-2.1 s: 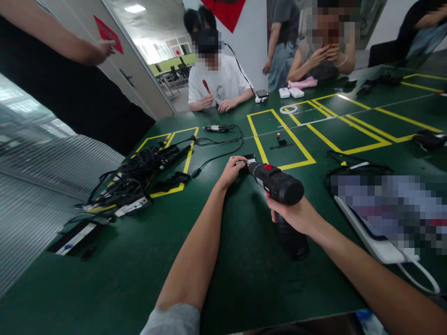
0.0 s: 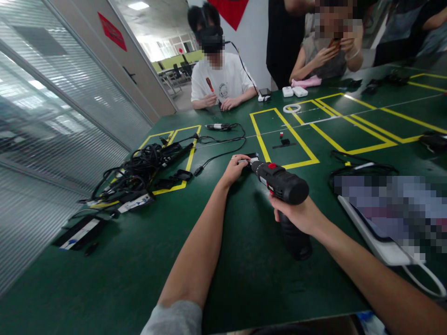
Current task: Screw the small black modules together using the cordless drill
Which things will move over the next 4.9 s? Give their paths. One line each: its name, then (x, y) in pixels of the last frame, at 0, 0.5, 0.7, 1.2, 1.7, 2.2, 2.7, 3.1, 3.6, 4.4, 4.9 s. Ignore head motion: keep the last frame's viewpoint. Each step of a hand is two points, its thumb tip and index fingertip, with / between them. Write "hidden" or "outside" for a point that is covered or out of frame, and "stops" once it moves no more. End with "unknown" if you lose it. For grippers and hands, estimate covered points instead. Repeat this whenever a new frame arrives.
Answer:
right hand: (270, 203)/(267, 194) (271, 203)/(270, 199) (270, 203)/(270, 200) (269, 203)/(266, 189) (269, 203)/(266, 189) (270, 203)/(266, 187) (270, 204)/(265, 188) (270, 204)/(264, 189) (270, 204)/(265, 189) (271, 203)/(268, 196) (269, 203)/(273, 210)

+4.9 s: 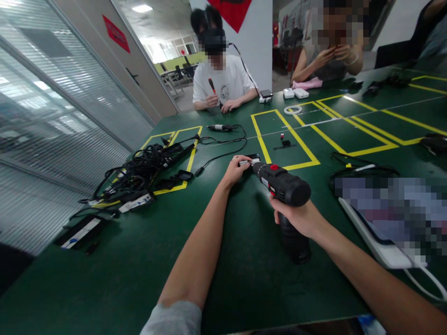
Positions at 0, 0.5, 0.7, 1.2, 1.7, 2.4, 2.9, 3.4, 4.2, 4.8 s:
black and red cordless drill: (288, 192) (288, 190) (288, 190) (286, 190) (287, 190) (287, 190) (289, 190) (289, 189) (289, 190) (298, 187)
right hand: (270, 204)/(274, 211) (271, 203)/(275, 213) (269, 202)/(274, 213) (270, 204)/(276, 213) (270, 204)/(273, 207) (272, 204)/(268, 194) (272, 203)/(272, 199) (273, 203)/(275, 205) stops

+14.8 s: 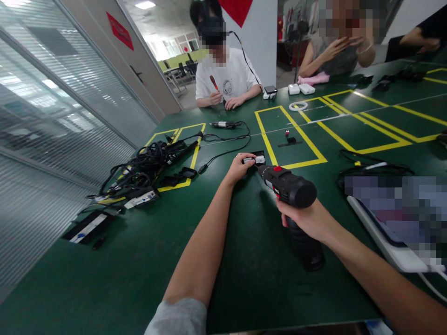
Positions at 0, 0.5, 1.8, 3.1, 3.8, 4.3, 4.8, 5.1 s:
right hand: (276, 206)/(278, 204) (277, 207)/(278, 205) (277, 206)/(281, 211) (277, 207)/(278, 205) (277, 206)/(279, 206) (277, 206)/(278, 205) (276, 207)/(279, 210) (277, 207)/(282, 214)

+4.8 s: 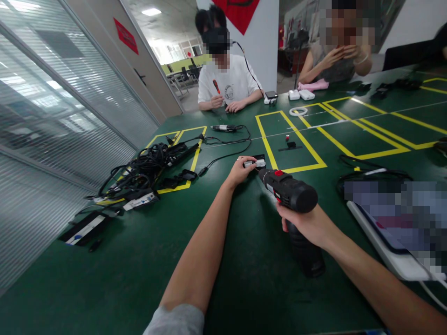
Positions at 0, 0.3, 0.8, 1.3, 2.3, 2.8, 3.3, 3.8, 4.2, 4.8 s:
right hand: (277, 211)/(280, 214) (278, 211)/(283, 218) (278, 210)/(281, 215) (278, 210)/(284, 219) (278, 211)/(278, 204) (278, 212)/(282, 214) (278, 211)/(283, 216) (277, 210)/(282, 212) (278, 210)/(279, 208) (278, 210)/(280, 209)

